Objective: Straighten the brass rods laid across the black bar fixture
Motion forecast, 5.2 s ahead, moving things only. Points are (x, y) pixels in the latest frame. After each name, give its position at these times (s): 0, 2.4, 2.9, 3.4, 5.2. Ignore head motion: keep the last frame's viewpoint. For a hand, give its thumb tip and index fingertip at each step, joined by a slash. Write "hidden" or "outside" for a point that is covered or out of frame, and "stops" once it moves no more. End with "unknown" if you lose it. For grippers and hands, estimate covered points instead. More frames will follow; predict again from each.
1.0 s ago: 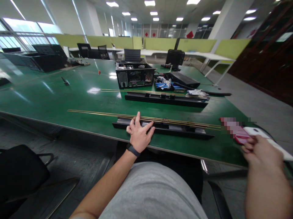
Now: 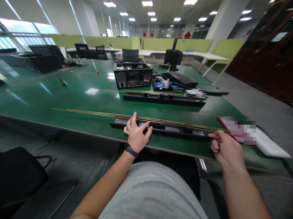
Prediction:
thin brass rod: (139, 120) hidden hidden (146, 121) hidden

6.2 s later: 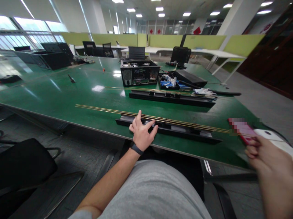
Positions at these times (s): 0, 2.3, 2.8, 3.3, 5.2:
thin brass rod: (164, 122) hidden hidden (152, 120) hidden

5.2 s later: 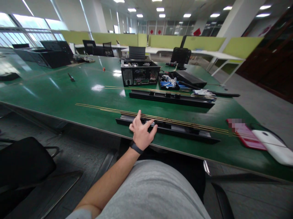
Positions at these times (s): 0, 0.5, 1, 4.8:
thin brass rod: hidden hidden (152, 119) (137, 117)

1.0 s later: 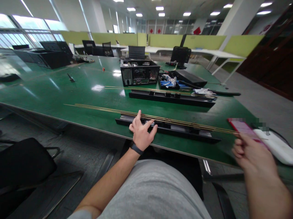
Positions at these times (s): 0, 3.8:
thin brass rod: (152, 119) (137, 117)
right hand: (234, 132)/(236, 134) (214, 127)/(213, 131)

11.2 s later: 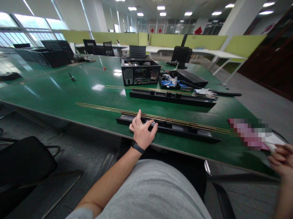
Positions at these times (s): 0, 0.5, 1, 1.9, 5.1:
thin brass rod: (179, 123) hidden hidden (139, 117) hidden
left hand: (155, 124)/(153, 121) (155, 124)/(153, 121) (155, 124)/(153, 120) (162, 124)/(156, 121) (157, 124)/(153, 121)

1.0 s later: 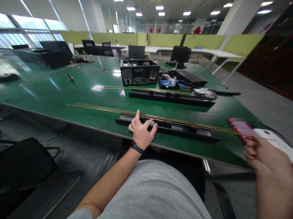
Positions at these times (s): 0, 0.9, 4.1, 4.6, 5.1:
left hand: (154, 124)/(152, 120) (161, 124)/(155, 121) (157, 124)/(152, 121) stops

